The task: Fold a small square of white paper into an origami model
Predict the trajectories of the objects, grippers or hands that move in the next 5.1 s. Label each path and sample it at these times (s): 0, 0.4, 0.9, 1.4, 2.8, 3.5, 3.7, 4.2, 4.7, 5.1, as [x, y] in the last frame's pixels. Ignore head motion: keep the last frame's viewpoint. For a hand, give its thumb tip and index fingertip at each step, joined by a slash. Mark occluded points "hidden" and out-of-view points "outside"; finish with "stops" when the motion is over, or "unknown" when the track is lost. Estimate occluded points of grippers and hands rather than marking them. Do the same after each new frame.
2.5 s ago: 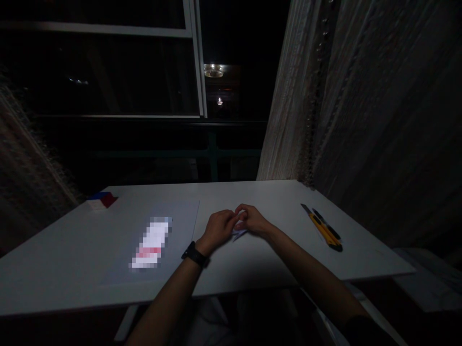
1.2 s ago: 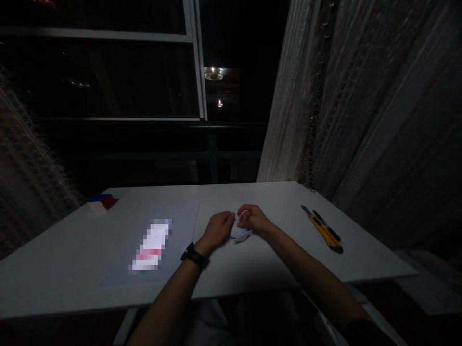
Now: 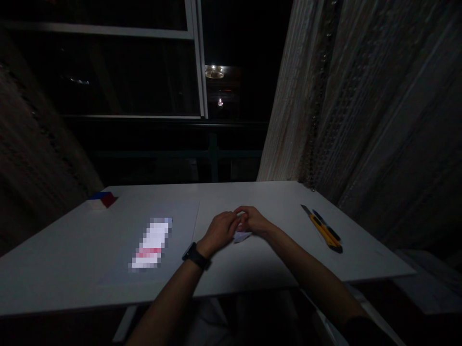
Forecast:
folded white origami paper: [241, 232] [239, 232] [238, 233] [238, 234] [236, 234] [235, 217] stops
left hand: [239, 221]/[241, 224] [238, 221]/[239, 224] [238, 222]/[237, 227] [238, 222]/[238, 228] [237, 221]/[236, 227] [231, 209]/[231, 215] [232, 211]/[231, 212] [232, 213]/[231, 215] [234, 215]/[233, 214] [235, 216]/[235, 215]
right hand: [237, 230]/[234, 217] [237, 228]/[235, 217] [241, 230]/[234, 215] [239, 234]/[231, 214] [241, 226]/[237, 214] [236, 218]/[240, 212] [237, 218]/[234, 216] [235, 226]/[231, 218] stops

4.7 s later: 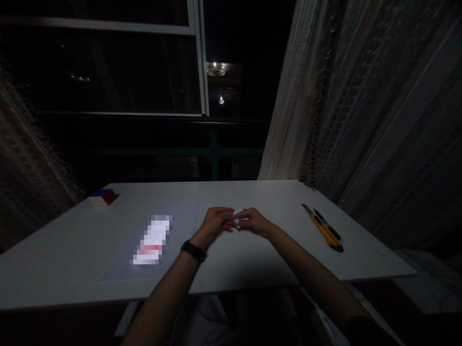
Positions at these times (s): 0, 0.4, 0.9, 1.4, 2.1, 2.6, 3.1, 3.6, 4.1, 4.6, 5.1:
left hand: [235, 213]/[234, 212] [236, 214]/[235, 213] [237, 213]/[237, 214] [237, 212]/[237, 215] [240, 213]/[240, 215] [235, 213]/[235, 215] [234, 211]/[234, 212] [237, 213]/[237, 216] [237, 211]/[236, 221] stops
right hand: [236, 224]/[231, 219] [236, 227]/[232, 220] [237, 227]/[234, 222] [236, 222]/[235, 219] [235, 221]/[238, 215] [235, 220]/[239, 209] [239, 217]/[237, 204] [237, 219]/[237, 209] [237, 219]/[238, 209] [237, 220]/[237, 209] [236, 224]/[235, 212]

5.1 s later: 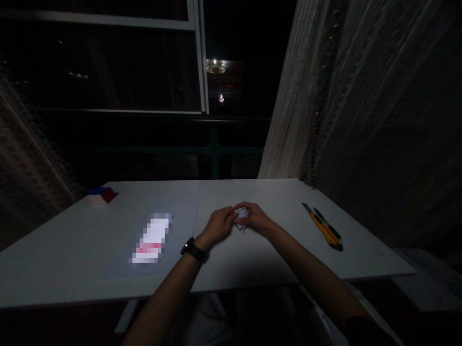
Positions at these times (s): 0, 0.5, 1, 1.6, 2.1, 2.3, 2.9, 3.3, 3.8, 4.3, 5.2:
right hand: [236, 223]/[235, 210] [235, 227]/[233, 213] [235, 228]/[232, 214] [242, 214]/[235, 203] [238, 224]/[233, 209] [238, 227]/[232, 209] [237, 230]/[232, 211] [242, 225]/[233, 206] [239, 226]/[233, 211] stops

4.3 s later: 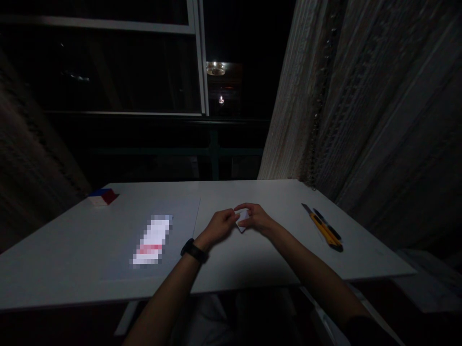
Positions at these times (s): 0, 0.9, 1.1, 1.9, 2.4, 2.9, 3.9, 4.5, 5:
folded white origami paper: [242, 218] [242, 220] [240, 218] [243, 217] [242, 218] [243, 218] [233, 211] [233, 217] [231, 215]
left hand: [239, 215]/[234, 224] [239, 215]/[236, 225] [237, 213]/[233, 223] [238, 214]/[235, 223] [238, 216]/[237, 225] [240, 217]/[239, 226] [238, 215]/[232, 210] [234, 211]/[231, 210] [231, 209]/[230, 205]
right hand: [239, 225]/[235, 211] [238, 224]/[235, 210] [237, 220]/[237, 214] [239, 218]/[239, 211] [238, 227]/[233, 211] [238, 226]/[237, 211] [238, 215]/[239, 203] [236, 220]/[235, 211] [237, 219]/[235, 209]

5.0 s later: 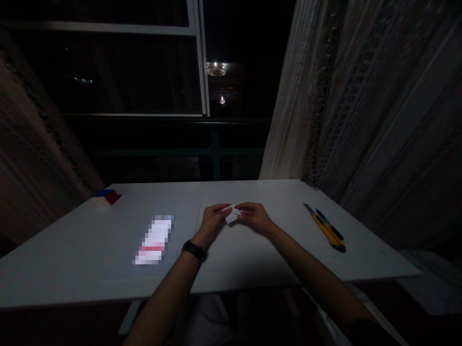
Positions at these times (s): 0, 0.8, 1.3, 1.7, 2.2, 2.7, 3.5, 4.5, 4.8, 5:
folded white origami paper: [232, 215] [235, 221] [236, 220] [237, 220] [236, 219] [236, 220] [238, 221] [237, 224] stops
left hand: [233, 209]/[231, 205] [237, 214]/[236, 209] [238, 215]/[237, 210] [238, 215]/[237, 209] [238, 216]/[235, 208] [239, 216]/[236, 207] [237, 213]/[239, 210] [234, 214]/[236, 216] [235, 214]/[237, 217] [238, 216]/[240, 219]

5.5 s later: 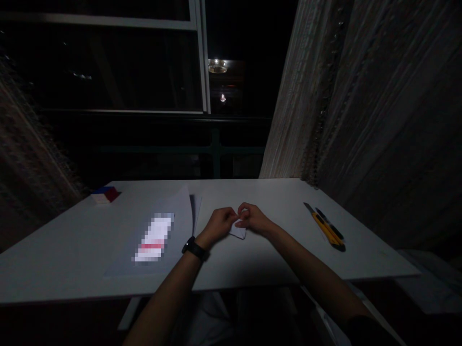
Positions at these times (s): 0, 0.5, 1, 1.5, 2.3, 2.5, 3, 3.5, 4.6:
folded white origami paper: [238, 228] [238, 225] [238, 225] [239, 226] [240, 225] [241, 228] [240, 225] [243, 223] [243, 220]
right hand: [236, 226]/[240, 215] [237, 219]/[238, 212] [237, 221]/[238, 212] [235, 224]/[236, 213] [238, 223]/[240, 210] [240, 224]/[239, 210] [237, 224]/[238, 212] [240, 219]/[243, 209] [240, 213]/[240, 209]

